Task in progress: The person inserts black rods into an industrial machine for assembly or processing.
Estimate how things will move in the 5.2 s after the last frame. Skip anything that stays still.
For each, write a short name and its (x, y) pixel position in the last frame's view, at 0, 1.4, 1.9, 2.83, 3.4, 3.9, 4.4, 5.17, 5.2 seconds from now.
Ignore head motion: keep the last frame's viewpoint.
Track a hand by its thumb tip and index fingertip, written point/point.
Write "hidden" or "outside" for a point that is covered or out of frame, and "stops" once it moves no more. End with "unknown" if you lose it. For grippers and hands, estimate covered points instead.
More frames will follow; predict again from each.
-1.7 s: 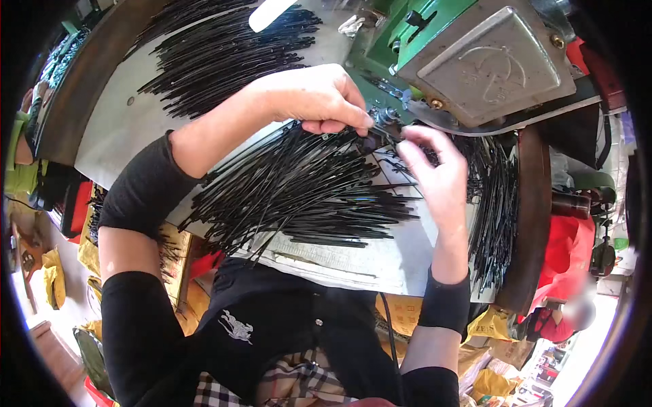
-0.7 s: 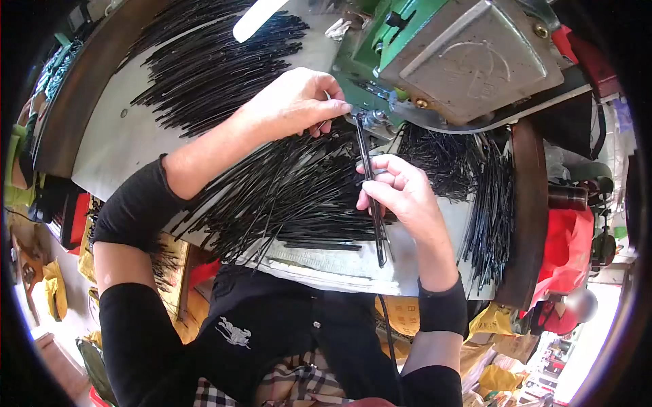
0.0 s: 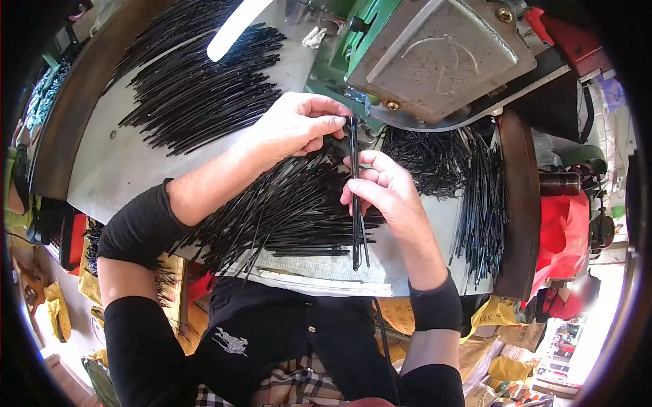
folded black umbrella rib assembly: (356, 191) (351, 195) (357, 201) (358, 196) (423, 190) hidden hidden hidden hidden
long thin black rod: (285, 178) (290, 182) (298, 193) (296, 193) hidden hidden hidden hidden hidden
left hand: (343, 122)/(349, 115) (354, 118)/(342, 128) (357, 122)/(351, 138) (353, 121)/(342, 143) (358, 142)/(346, 153) (355, 195)/(347, 187) (365, 189)/(360, 183) (355, 152)/(347, 153) (353, 149)/(346, 151)
right hand: (354, 181)/(348, 163) (354, 169)/(347, 165) (358, 158)/(352, 157) (359, 149)/(348, 151) (419, 183)/(403, 177) (447, 178)/(452, 163) (428, 153)/(430, 148) stops

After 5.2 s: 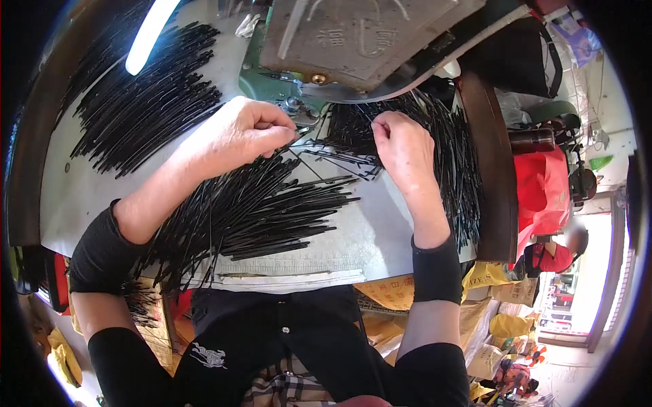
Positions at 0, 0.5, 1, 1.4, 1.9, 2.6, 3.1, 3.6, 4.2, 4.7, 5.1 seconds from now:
short black channel rod: (279, 149) (278, 134) (270, 138) (265, 135) (262, 132) (262, 123) (258, 120) (259, 122) (261, 119) (297, 146) (322, 154)
small black wire link: (371, 118) (380, 132) (346, 158) (309, 146) (305, 128) (305, 116) (303, 114) (302, 119) (306, 114) (331, 122) (331, 110)
left hand: (292, 135)/(288, 138) (280, 127)/(288, 130) (282, 127)/(293, 127) (283, 122)/(294, 122) (280, 116)/(292, 120) (284, 105)/(286, 117) (281, 103)/(283, 116) (279, 108)/(281, 119) (282, 104)/(284, 115) (304, 131)/(300, 142) (203, 115)/(203, 109)
right hand: (380, 125)/(382, 124) (396, 141)/(391, 136) (365, 158)/(361, 152) (320, 148)/(316, 143) (308, 141)/(296, 146) (308, 124)/(296, 131) (307, 123)/(294, 132) (306, 128)/(292, 137) (310, 123)/(297, 126) (348, 115)/(333, 111) (353, 110)/(337, 107)

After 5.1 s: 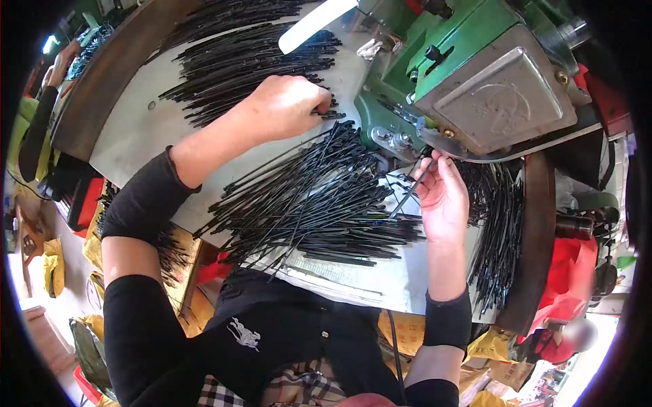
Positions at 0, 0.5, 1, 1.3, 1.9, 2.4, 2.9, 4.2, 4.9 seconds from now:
short black channel rod: (411, 189) (412, 207) (403, 216) (402, 217) (403, 218) (395, 229) stops
small black wire link: (430, 155) (426, 160) (415, 159) (415, 160) (417, 163) (395, 166) (394, 162) (407, 158) (406, 158)
long black umbrella rib: hidden hidden hidden hidden hidden (278, 105) (318, 141) (334, 155) (336, 158)
left hand: (318, 115)/(316, 109) (322, 115)/(317, 107) (320, 116)/(316, 111) (319, 108)/(315, 103) (318, 102)/(321, 87) (327, 97)/(330, 84) (385, 126)/(381, 117) (402, 138)/(405, 132) (404, 136)/(405, 132)
right hand: (448, 161)/(435, 154) (436, 164)/(421, 159) (422, 167)/(408, 164) (422, 167)/(406, 166) (418, 168)/(402, 167) (394, 181)/(381, 172) (392, 177)/(380, 163) (403, 175)/(391, 161) (400, 177)/(391, 159)

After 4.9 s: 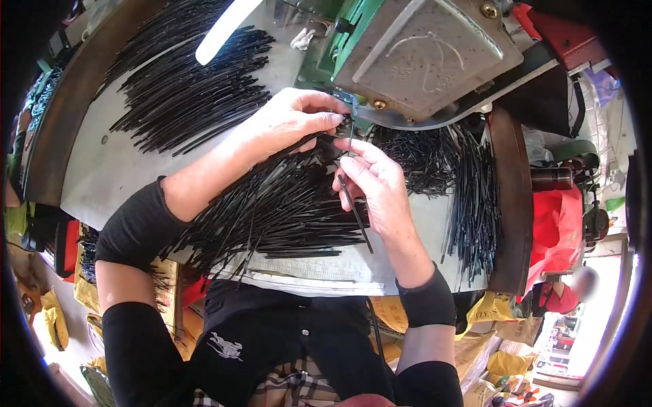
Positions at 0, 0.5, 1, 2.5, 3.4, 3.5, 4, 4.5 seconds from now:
short black channel rod: (357, 215) (358, 212) (341, 155) (379, 127) (380, 128) (378, 126) hidden hidden
long black umbrella rib: (278, 155) (276, 157) (295, 156) (324, 114) (331, 114) (332, 114) (343, 129) (362, 179)
left hand: (342, 119)/(346, 115) (340, 117)/(335, 125) (343, 139)/(332, 142) (329, 106)/(318, 121) (330, 111)/(322, 124) (331, 113)/(321, 126) (323, 121)/(310, 134) (294, 115)/(269, 114)
right hand: (346, 160)/(336, 144) (346, 160)/(334, 148) (336, 176)/(325, 174) (395, 130)/(382, 126) (401, 130)/(385, 125) (405, 131)/(391, 125) (374, 148)/(387, 125) (355, 171)/(351, 160)

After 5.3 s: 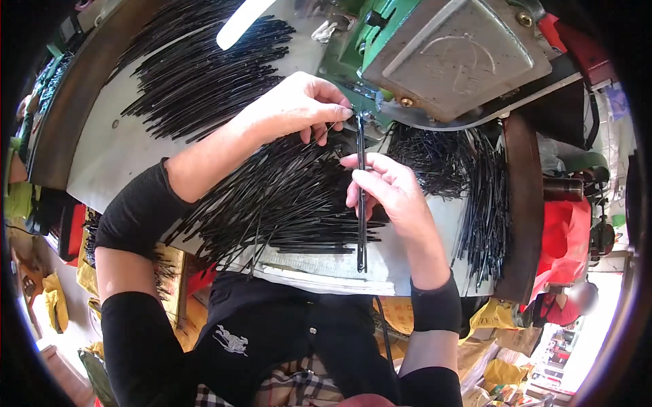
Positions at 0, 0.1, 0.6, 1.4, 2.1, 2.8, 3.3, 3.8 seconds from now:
long black umbrella rib: (362, 191) (361, 192) (361, 192) (366, 191) (365, 191) (377, 193) (368, 195) (364, 189)
long thin black rod: (283, 163) (286, 162) (293, 168) (297, 165) (298, 167) (301, 170) (307, 190) (308, 190)
left hand: (351, 113)/(345, 115) (353, 107)/(348, 108) (355, 116)/(360, 112) (355, 114)/(361, 109) (364, 116)/(367, 109) (365, 112)/(354, 127) (367, 120)/(355, 139) (370, 117)/(352, 137)
right hand: (358, 172)/(345, 164) (358, 173)/(345, 165) (361, 171)/(346, 163) (365, 169)/(350, 160) (367, 164)/(351, 157) (374, 153)/(365, 151) (367, 148)/(360, 143) (366, 142)/(358, 140)

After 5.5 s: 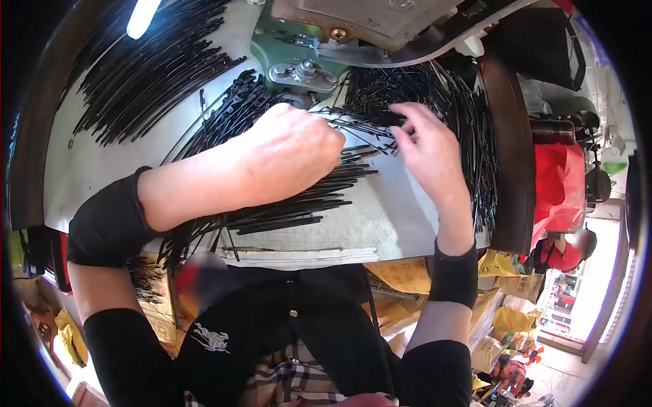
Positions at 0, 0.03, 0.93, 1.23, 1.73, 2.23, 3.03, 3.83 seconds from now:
short black channel rod: hidden hidden (312, 121) (308, 112) (296, 123) (287, 106) (283, 93) (278, 87)
small black wire link: hidden hidden (372, 109) (353, 99) (340, 109) (341, 106) (327, 110) (327, 87)
left hand: (327, 164)/(314, 153) (327, 162)/(315, 152) (306, 120)/(311, 118) (298, 103)/(312, 107) (307, 87)/(308, 97) (302, 88)/(309, 93) (294, 79)/(300, 81) (301, 65)/(303, 82)
right hand: (404, 130)/(404, 113) (398, 128)/(396, 112) (375, 109)/(378, 102) (356, 104)/(358, 96) (347, 102)/(349, 98) (341, 110)/(344, 107) (332, 118)/(321, 106) (335, 100)/(325, 90)

